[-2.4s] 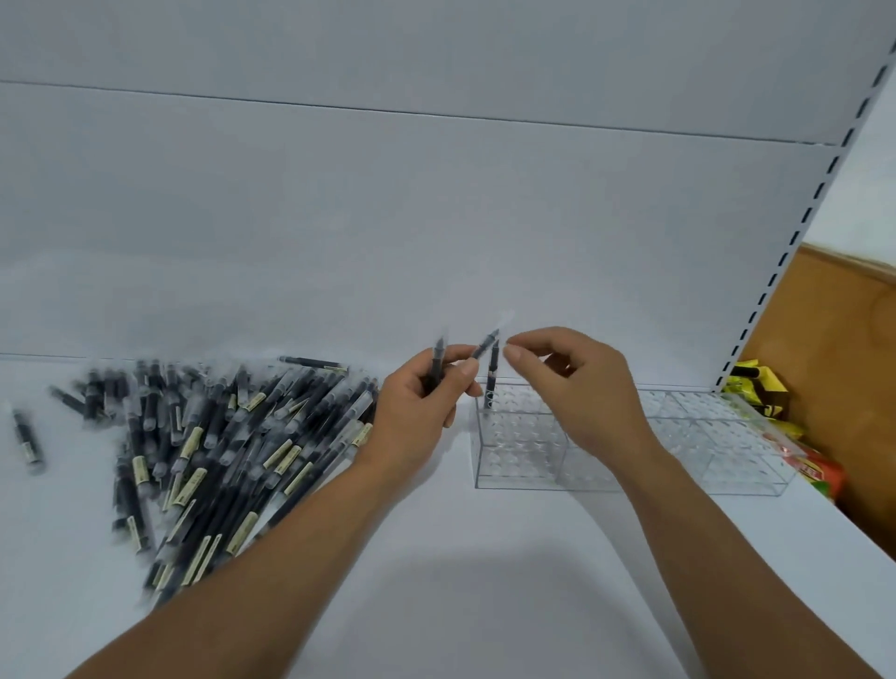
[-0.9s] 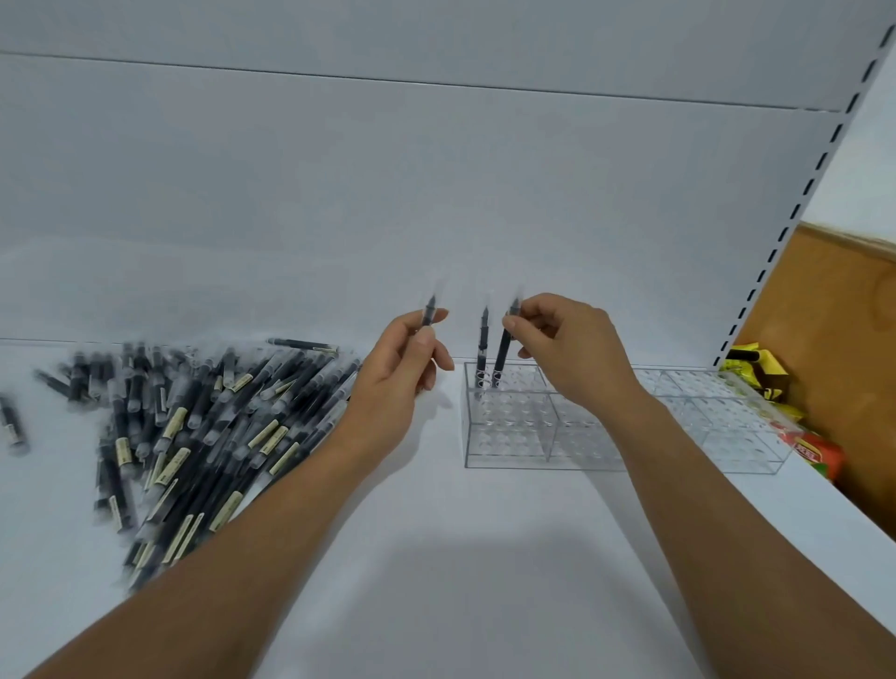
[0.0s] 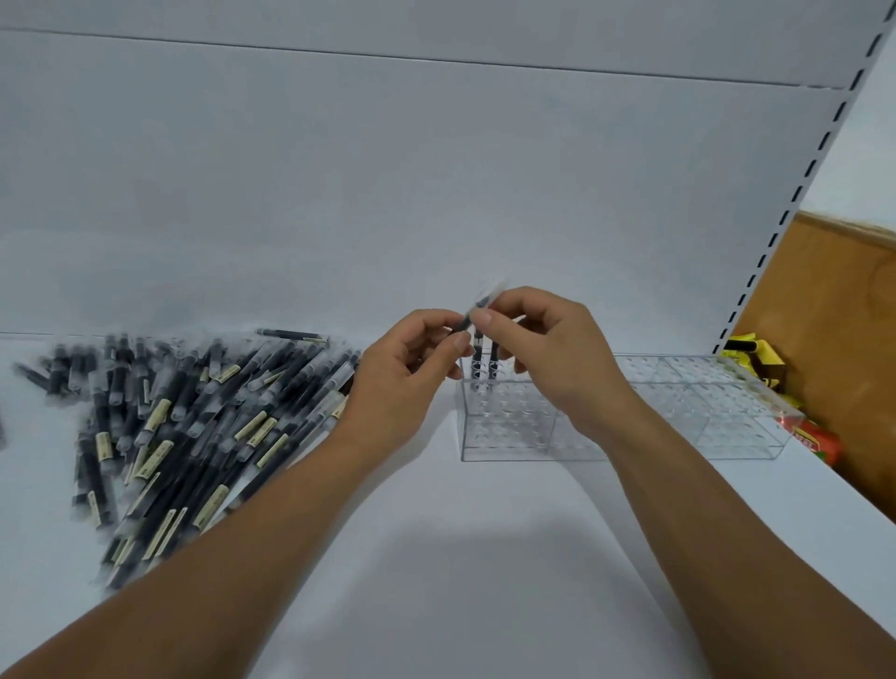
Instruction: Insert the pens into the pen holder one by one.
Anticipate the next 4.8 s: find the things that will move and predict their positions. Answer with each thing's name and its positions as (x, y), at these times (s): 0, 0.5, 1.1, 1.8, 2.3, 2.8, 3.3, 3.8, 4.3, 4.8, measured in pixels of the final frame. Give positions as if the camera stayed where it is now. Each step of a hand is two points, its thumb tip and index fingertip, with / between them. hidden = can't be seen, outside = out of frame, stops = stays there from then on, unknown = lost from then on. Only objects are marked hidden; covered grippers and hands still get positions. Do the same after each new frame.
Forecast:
black pen with clear cap: (469, 319) (550, 298) (516, 332) (516, 339) stops
black pen with clear cap: hidden hidden hidden hidden hidden hidden (343, 455) (336, 439) (474, 304) (584, 293)
black pen with clear cap: hidden hidden hidden hidden hidden hidden hidden (277, 345) (349, 298) (514, 318)
black pen with clear cap: hidden hidden hidden hidden hidden hidden hidden (282, 352) (342, 320) (453, 336)
left hand: (460, 340)/(467, 324) (485, 381)/(470, 345) (487, 379)/(472, 345) (462, 362)/(452, 337) (266, 466)/(249, 453) (295, 426)/(286, 413) (297, 389)/(287, 406) (295, 363)/(319, 357) (356, 325)/(385, 328) (480, 344)/(487, 336)
right hand: (475, 314)/(477, 323) (569, 266)/(572, 272) (517, 296)/(528, 303) (514, 312)/(525, 311) (305, 436)/(327, 431) (324, 433)/(344, 420) (362, 433)/(349, 425) (357, 429)/(361, 430) (460, 314)/(463, 303) (563, 302)/(564, 287)

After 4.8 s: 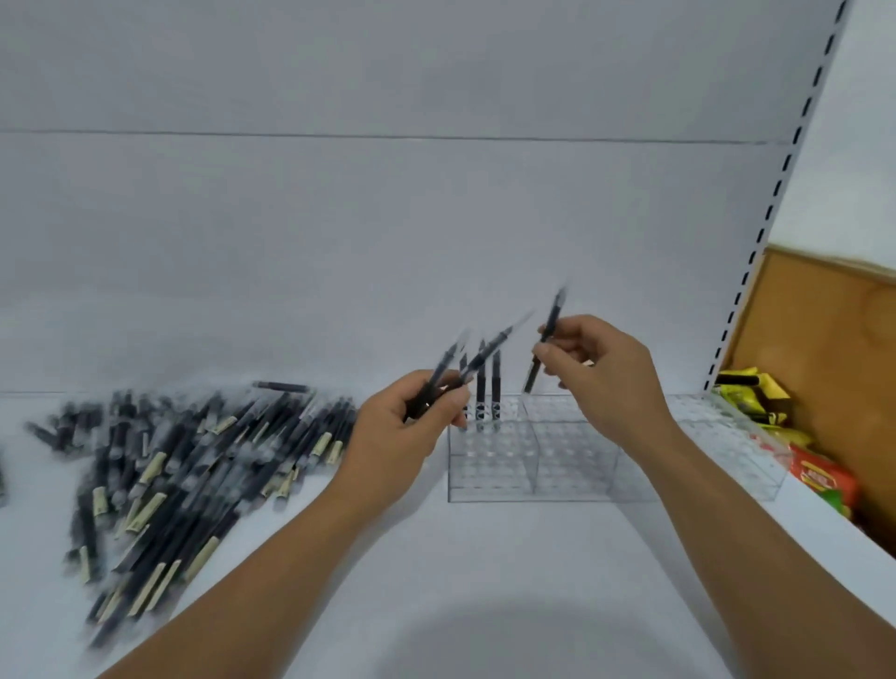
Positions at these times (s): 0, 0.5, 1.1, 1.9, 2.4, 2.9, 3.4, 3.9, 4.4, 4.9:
black pen with clear cap: (546, 337) (518, 376) stops
black pen with clear cap: (473, 364) (483, 373) (496, 373) (557, 351) (529, 383) stops
black pen with clear cap: (434, 381) (444, 387) (452, 389) (475, 395) (474, 391) (504, 365) (560, 363) (545, 375) stops
left hand: (460, 388)/(467, 380) (469, 400)/(473, 387) (478, 402)/(487, 397) (474, 404)/(484, 386) (475, 402)/(484, 384) (490, 409)/(490, 374) (516, 473)/(510, 406) (521, 466)/(511, 407) (435, 403)/(438, 391) (281, 459)/(275, 430)
right hand: (541, 345)/(541, 330) (513, 370)/(518, 373) (501, 377)/(498, 377) (558, 339)/(557, 347) (549, 367)/(547, 363) (523, 346)/(519, 352) (564, 345)/(569, 352) (535, 363)/(548, 371) (528, 361)/(528, 370) (346, 472)/(351, 469)

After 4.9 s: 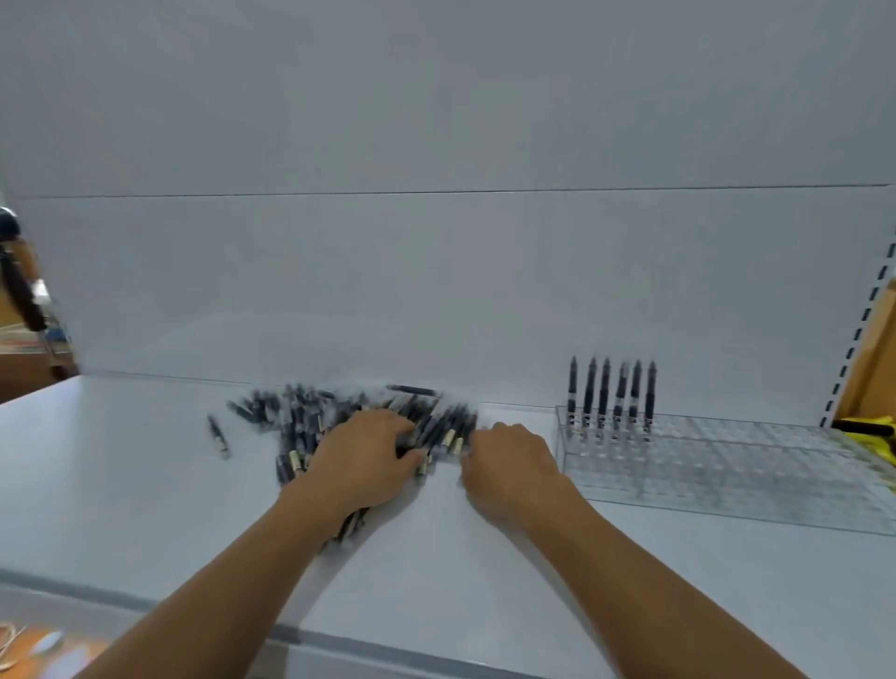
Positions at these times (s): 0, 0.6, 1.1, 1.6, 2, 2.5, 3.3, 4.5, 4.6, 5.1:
black pen with clear cap: hidden (488, 449) (488, 449) (480, 387) (531, 355) (716, 346) (706, 369) (700, 407) stops
black pen with clear cap: hidden hidden hidden (430, 397) (445, 350) (569, 324) (626, 383) (640, 386) (645, 378) (723, 368)
black pen with clear cap: hidden hidden hidden (419, 430) (449, 381) (564, 365) (616, 397) (610, 403) (612, 404) (616, 394)
left hand: (424, 443)/(415, 421) (444, 425)/(410, 421) (442, 424)/(427, 420) (450, 398)/(427, 416) (461, 362)/(458, 377) (577, 350)/(573, 347) (626, 404)/(628, 391) (628, 403)/(634, 394) (628, 407)/(635, 397) (621, 401)/(634, 378)
right hand: (475, 459)/(476, 458) (475, 466)/(490, 454) (481, 459)/(489, 473) (468, 391)/(465, 408) (513, 367)/(505, 361) (699, 357)/(710, 338) (692, 367)/(701, 366) (656, 380)/(648, 363) (666, 366)/(657, 356) (737, 340)/(735, 335)

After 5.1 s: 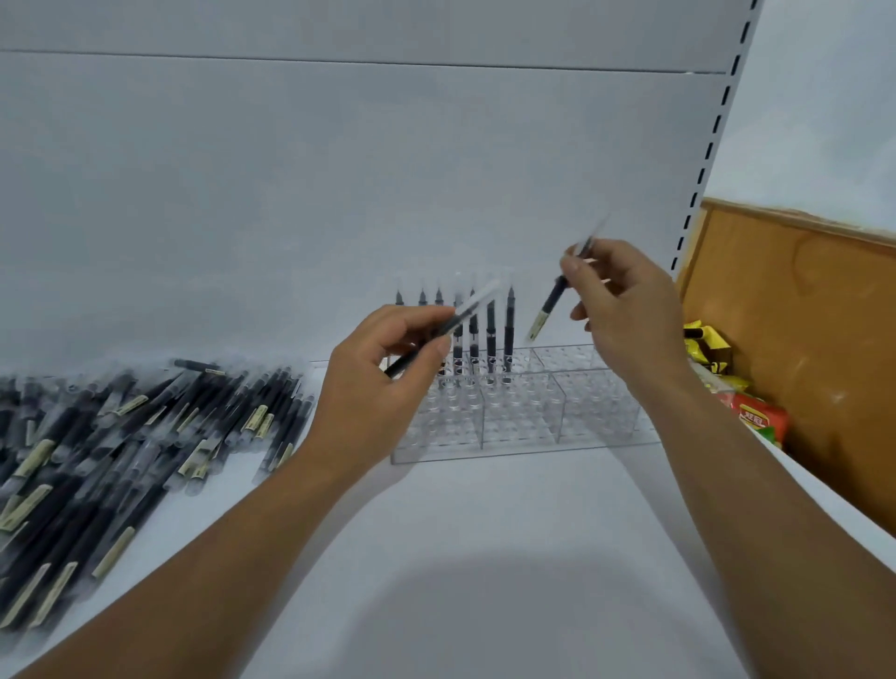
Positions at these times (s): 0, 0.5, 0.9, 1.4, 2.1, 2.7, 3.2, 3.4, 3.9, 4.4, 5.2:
black pen with clear cap: (559, 288) (526, 327) stops
black pen with clear cap: (437, 335) (444, 338) (453, 338) (582, 286) (546, 328) stops
black pen with clear cap: hidden hidden hidden hidden hidden hidden (275, 439) (275, 440) (289, 432) stops
black pen with clear cap: hidden hidden hidden hidden hidden hidden hidden hidden hidden (242, 383) (206, 312)
black pen with clear cap: hidden hidden hidden hidden hidden hidden hidden hidden hidden (218, 422) (189, 369)
left hand: (446, 342)/(456, 311) (455, 345)/(466, 310) (462, 348)/(468, 319) (504, 424)/(493, 357) (501, 422)/(494, 357) (281, 413)/(286, 391) (205, 418)/(207, 405) (254, 407)/(229, 408) (268, 415)/(221, 419) (238, 400)/(227, 405) (210, 375)/(221, 380)
right hand: (571, 254)/(570, 249) (539, 301)/(544, 295) (478, 326)/(472, 325) (603, 249)/(600, 251) (535, 310)/(548, 313) (454, 314)/(452, 335) (272, 438)/(276, 456) (269, 439)/(269, 462) (277, 443)/(287, 434) (273, 451)/(279, 462) (315, 472)/(313, 414)

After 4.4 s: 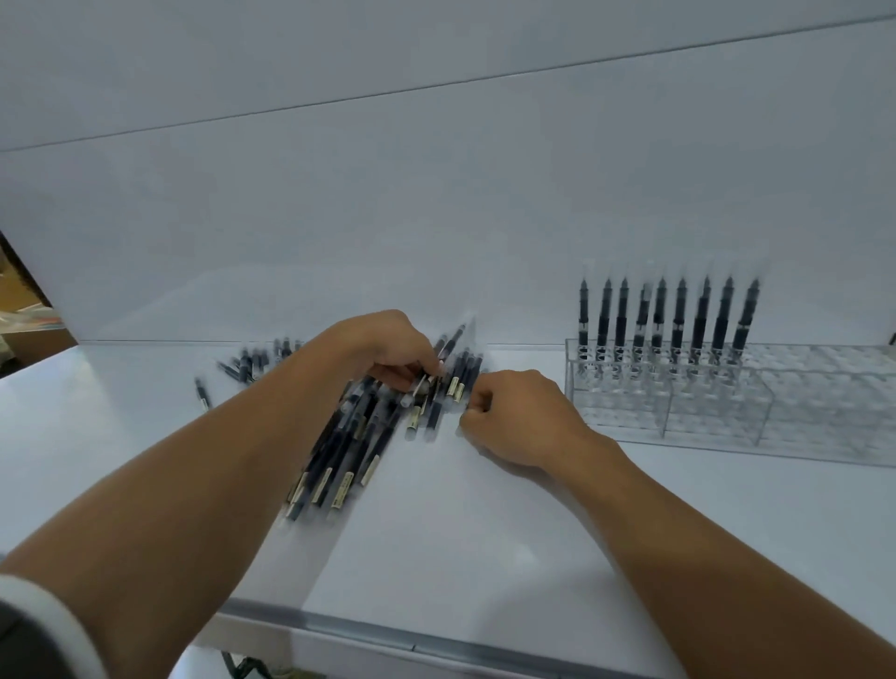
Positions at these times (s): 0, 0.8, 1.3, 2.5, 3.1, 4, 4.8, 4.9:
black pen with clear cap: (492, 394) (514, 384) (823, 421) (796, 289) (767, 323) stops
black pen with clear cap: (442, 356) (448, 294) (697, 286) (763, 242) (782, 245) (810, 301) (792, 325) (792, 325)
black pen with clear cap: (424, 385) (433, 338) (668, 343) (741, 286) (751, 295) (749, 284) (757, 297) (763, 296)
left hand: (439, 369)/(430, 372) (453, 341)/(455, 346) (694, 345)/(691, 337) (762, 293)/(763, 289) (770, 305)/(773, 298) (768, 297)/(766, 287) (774, 312)/(778, 295) (779, 312)/(787, 295)
right hand: (470, 413)/(474, 423) (523, 430)/(521, 382) (805, 437)/(815, 435) (785, 279)/(796, 283) (838, 250)/(818, 250) (801, 285)/(809, 282) (779, 273)/(771, 272) (785, 269)/(780, 274)

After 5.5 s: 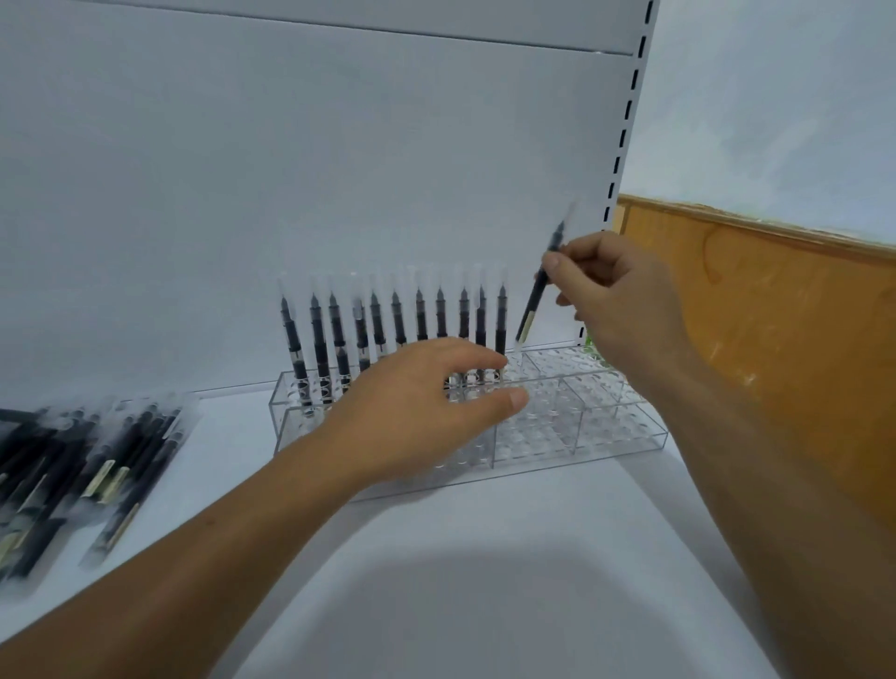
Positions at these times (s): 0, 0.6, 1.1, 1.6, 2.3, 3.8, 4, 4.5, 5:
black pen with clear cap: (540, 283) (521, 332) (520, 327) (495, 338) stops
black pen with clear cap: hidden hidden hidden hidden hidden hidden (134, 445) (103, 423) (138, 307)
pair of black pens: hidden hidden hidden hidden hidden (72, 512) (71, 497) (51, 409) (61, 303)
black pen with clear cap: (136, 500) (136, 500) (136, 500) (136, 500) (138, 485) (156, 546) stops
left hand: (531, 389)/(515, 352) (534, 405)/(518, 364) (512, 407)/(497, 354) (11, 478)/(44, 437) (98, 453)/(65, 466) (121, 476)/(87, 498) (99, 479)/(82, 492) (74, 397)/(39, 430) (66, 305)/(88, 316)
right hand: (549, 252)/(552, 257) (514, 315)/(530, 321) (513, 320)/(529, 327) (126, 457)/(152, 466) (113, 513)/(130, 502) (116, 486)/(107, 493) (126, 482)/(125, 466) (91, 478)/(92, 435) (131, 347)/(140, 364)

